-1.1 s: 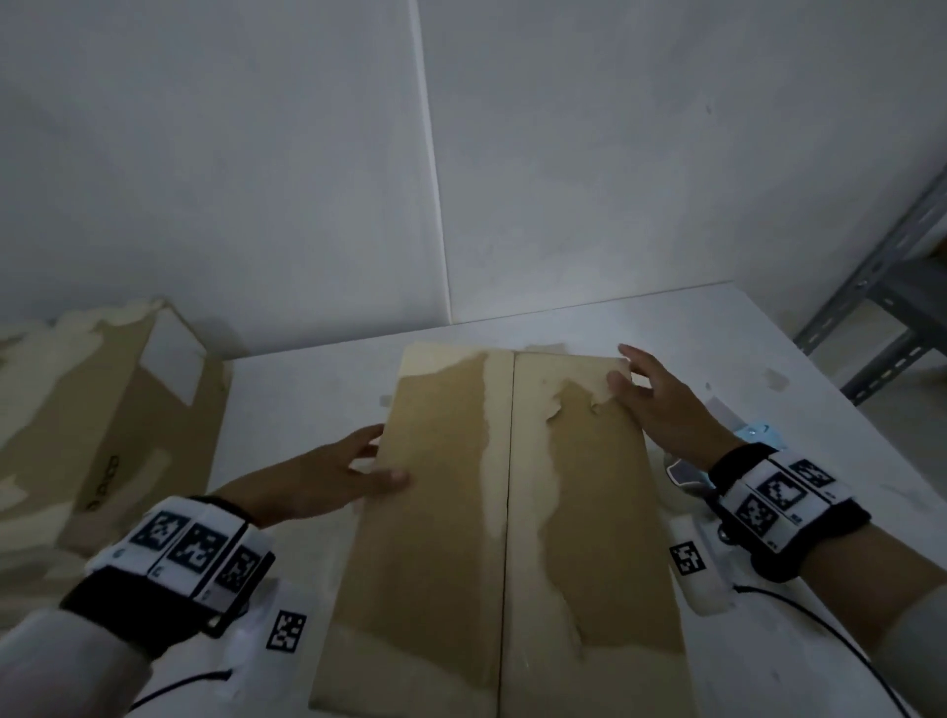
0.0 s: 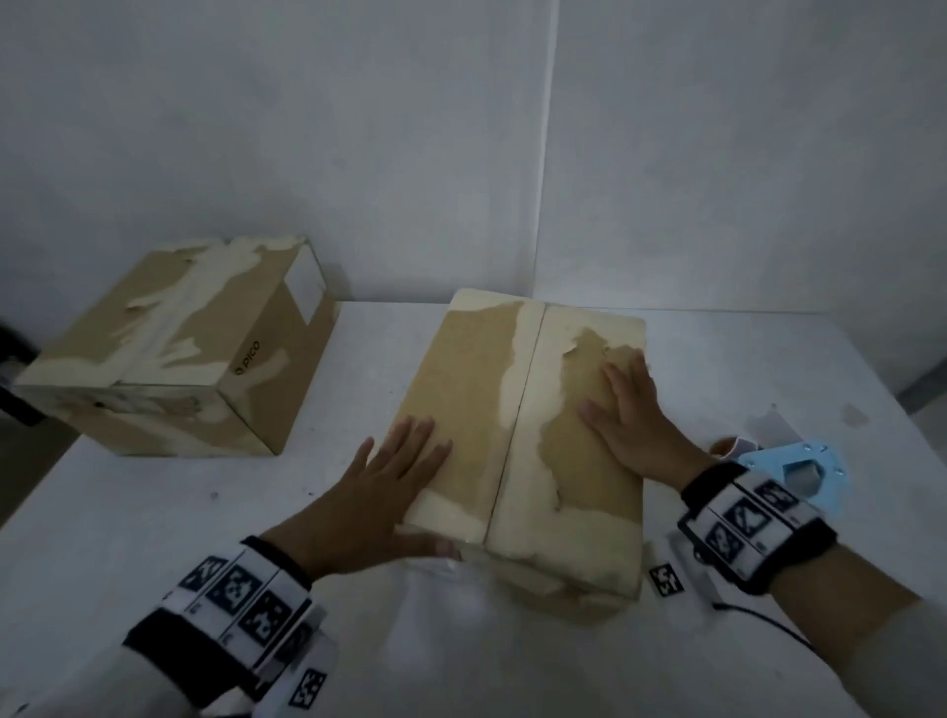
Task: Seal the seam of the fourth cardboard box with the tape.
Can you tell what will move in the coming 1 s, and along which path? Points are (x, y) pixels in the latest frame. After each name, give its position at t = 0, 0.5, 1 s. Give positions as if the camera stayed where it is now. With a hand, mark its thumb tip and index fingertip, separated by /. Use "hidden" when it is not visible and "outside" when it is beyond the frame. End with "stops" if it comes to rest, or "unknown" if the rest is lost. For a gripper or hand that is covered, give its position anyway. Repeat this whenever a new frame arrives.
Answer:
worn cardboard box with center seam: (521, 441) (422, 361) (347, 335)
left hand: (453, 555)/(437, 433) (370, 419)/(359, 362) (299, 394)/(277, 340)
right hand: (575, 403)/(602, 362) (466, 426)/(498, 367) (387, 387)/(414, 336)

